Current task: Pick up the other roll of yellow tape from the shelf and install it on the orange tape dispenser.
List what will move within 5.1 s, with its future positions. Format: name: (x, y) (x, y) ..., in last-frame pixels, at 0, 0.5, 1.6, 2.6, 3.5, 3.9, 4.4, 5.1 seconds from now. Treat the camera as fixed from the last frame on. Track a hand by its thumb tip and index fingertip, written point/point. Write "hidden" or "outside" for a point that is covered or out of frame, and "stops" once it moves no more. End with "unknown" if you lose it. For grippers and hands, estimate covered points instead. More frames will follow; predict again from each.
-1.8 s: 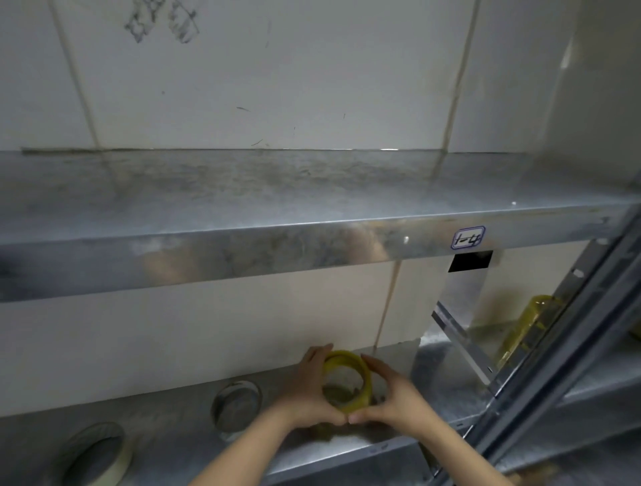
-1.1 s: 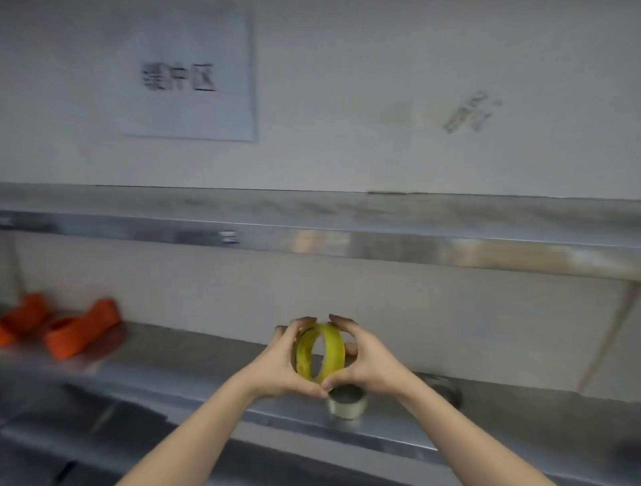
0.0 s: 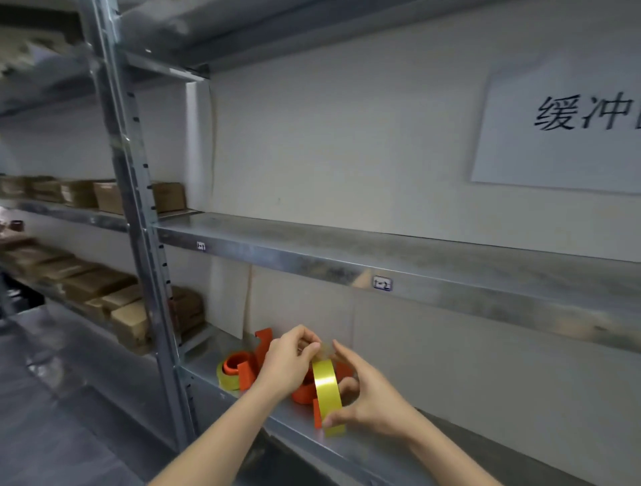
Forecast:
yellow tape roll: (327, 395) (280, 371) (272, 381) (282, 416) (272, 413) (272, 412) (269, 402) (275, 376)
left hand: (317, 342)/(318, 345) (286, 321)/(282, 321) (275, 390)/(299, 346) (286, 439)/(305, 372) (277, 452)/(289, 361) (277, 448)/(289, 363) (283, 412)/(288, 363) (286, 368)/(289, 333)
right hand: (324, 434)/(333, 343) (281, 338)/(282, 342) (291, 347)/(282, 348) (320, 356)/(315, 358) (309, 346)/(312, 333) (308, 342)/(311, 330) (299, 343)/(305, 332) (308, 330)/(314, 320)

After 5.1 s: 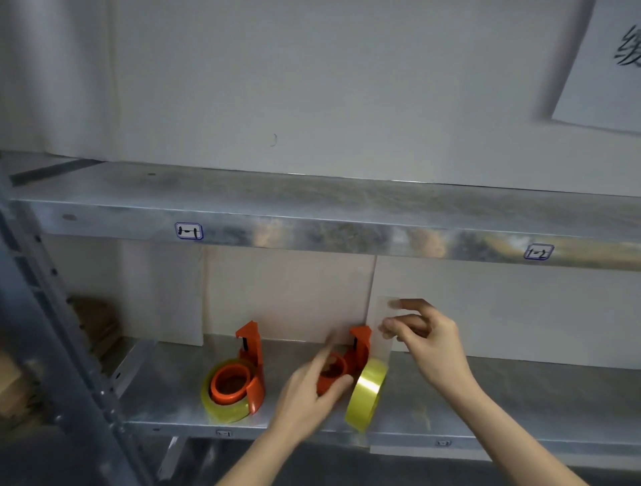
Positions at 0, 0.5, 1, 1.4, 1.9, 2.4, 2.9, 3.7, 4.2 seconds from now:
yellow tape roll: (367, 395) (389, 388) (380, 384) (373, 385) (362, 389) (365, 390) (368, 380) (368, 400) (370, 416)
orange tape dispenser: (344, 362) (341, 368) (346, 370) (349, 388) (359, 397) (361, 399) (368, 401) (373, 411) (376, 421)
left hand: (352, 375)/(336, 329) (339, 400)/(319, 358) (343, 398)/(324, 357) (336, 402)/(325, 357) (348, 423)/(331, 358) (366, 394)/(332, 341) (385, 388)/(356, 350) (379, 401)/(356, 352) (384, 429)/(372, 383)
right hand: (387, 322)/(390, 308) (401, 324)/(405, 312) (395, 315)/(399, 301) (378, 322)/(380, 305) (364, 326)/(364, 309) (360, 321)/(361, 305) (363, 317)/(363, 300) (377, 320)/(374, 287) (376, 333)/(368, 312)

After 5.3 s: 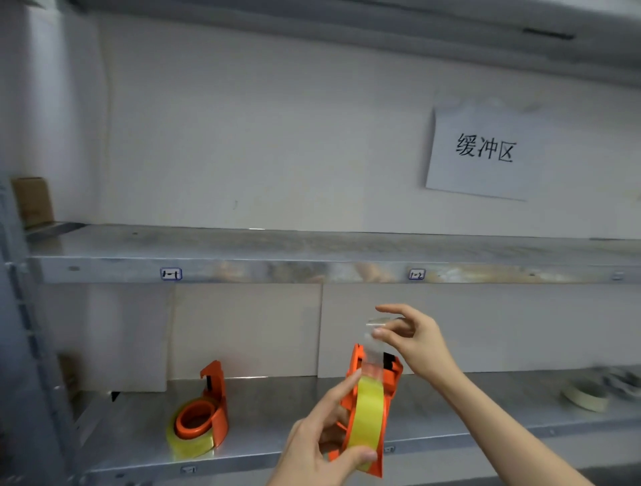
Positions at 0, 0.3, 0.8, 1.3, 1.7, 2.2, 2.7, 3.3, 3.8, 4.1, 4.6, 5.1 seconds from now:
yellow tape roll: (367, 421) (417, 435) outside outside outside outside outside outside outside outside outside outside
orange tape dispenser: (373, 403) (428, 419) (522, 485) outside (492, 485) outside outside (495, 485) (495, 485) outside outside outside
left hand: (374, 452)/(367, 374) (437, 478)/(421, 383) outside/(497, 416) outside/(504, 422) outside/(479, 415) outside/(470, 420) outside/(477, 424) outside/(481, 420) outside/(469, 416) outside/(472, 423) outside/(456, 432) outside/(444, 446)
right hand: (374, 333)/(375, 311) (407, 340)/(404, 323) (468, 362)/(464, 338) (475, 360)/(466, 353) (460, 356)/(451, 350) (451, 357)/(447, 353) (463, 354)/(454, 357) (471, 356)/(465, 362) (458, 351)/(456, 358) (442, 348)/(441, 350) (436, 357)/(432, 355) (434, 363)/(420, 366)

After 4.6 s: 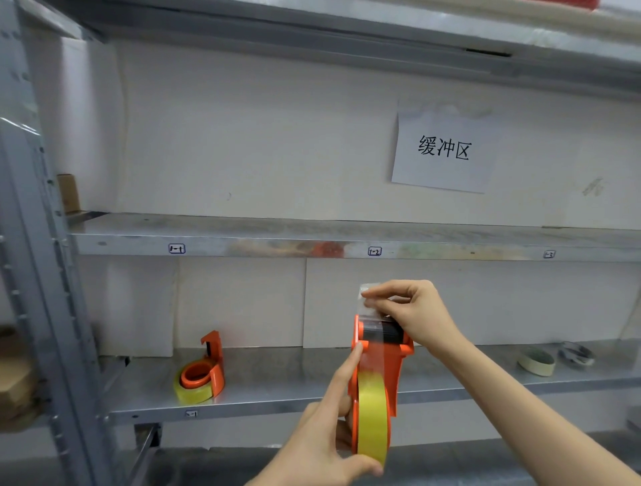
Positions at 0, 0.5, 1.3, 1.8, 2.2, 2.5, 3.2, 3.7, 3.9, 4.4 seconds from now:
yellow tape roll: (372, 419) (367, 428) (348, 429) (357, 434) (360, 435) (357, 433) (348, 427) (348, 432) (349, 429) (349, 409)
orange tape dispenser: (380, 378) (375, 385) (358, 390) (366, 394) (368, 394) (365, 393) (363, 394) (367, 401) (371, 399) (375, 391)
left hand: (393, 454)/(363, 335) (392, 459)/(354, 343) (377, 463)/(338, 341) (375, 455)/(338, 353) (375, 457)/(341, 355) (375, 453)/(342, 349) (366, 454)/(341, 346) (360, 464)/(340, 357) (351, 460)/(339, 368) (344, 433)/(341, 376)
right hand: (369, 301)/(363, 297) (364, 302)/(356, 306) (345, 362)/(336, 329) (354, 354)/(344, 322) (356, 354)/(351, 306) (356, 367)/(352, 307) (368, 410)/(348, 327) (377, 417)/(359, 335) (389, 413)/(372, 331) (385, 373)/(374, 331)

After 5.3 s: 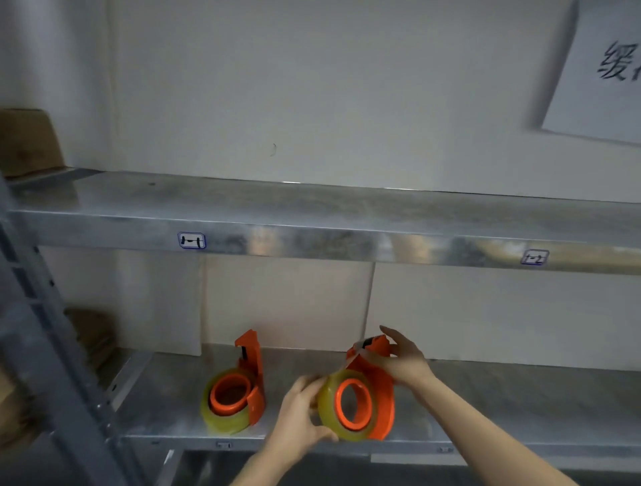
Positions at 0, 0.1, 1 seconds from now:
orange tape dispenser: (367, 392) (363, 390) (356, 384)
left hand: (342, 440)/(331, 375) (343, 437)/(332, 377) (350, 421)/(321, 367)

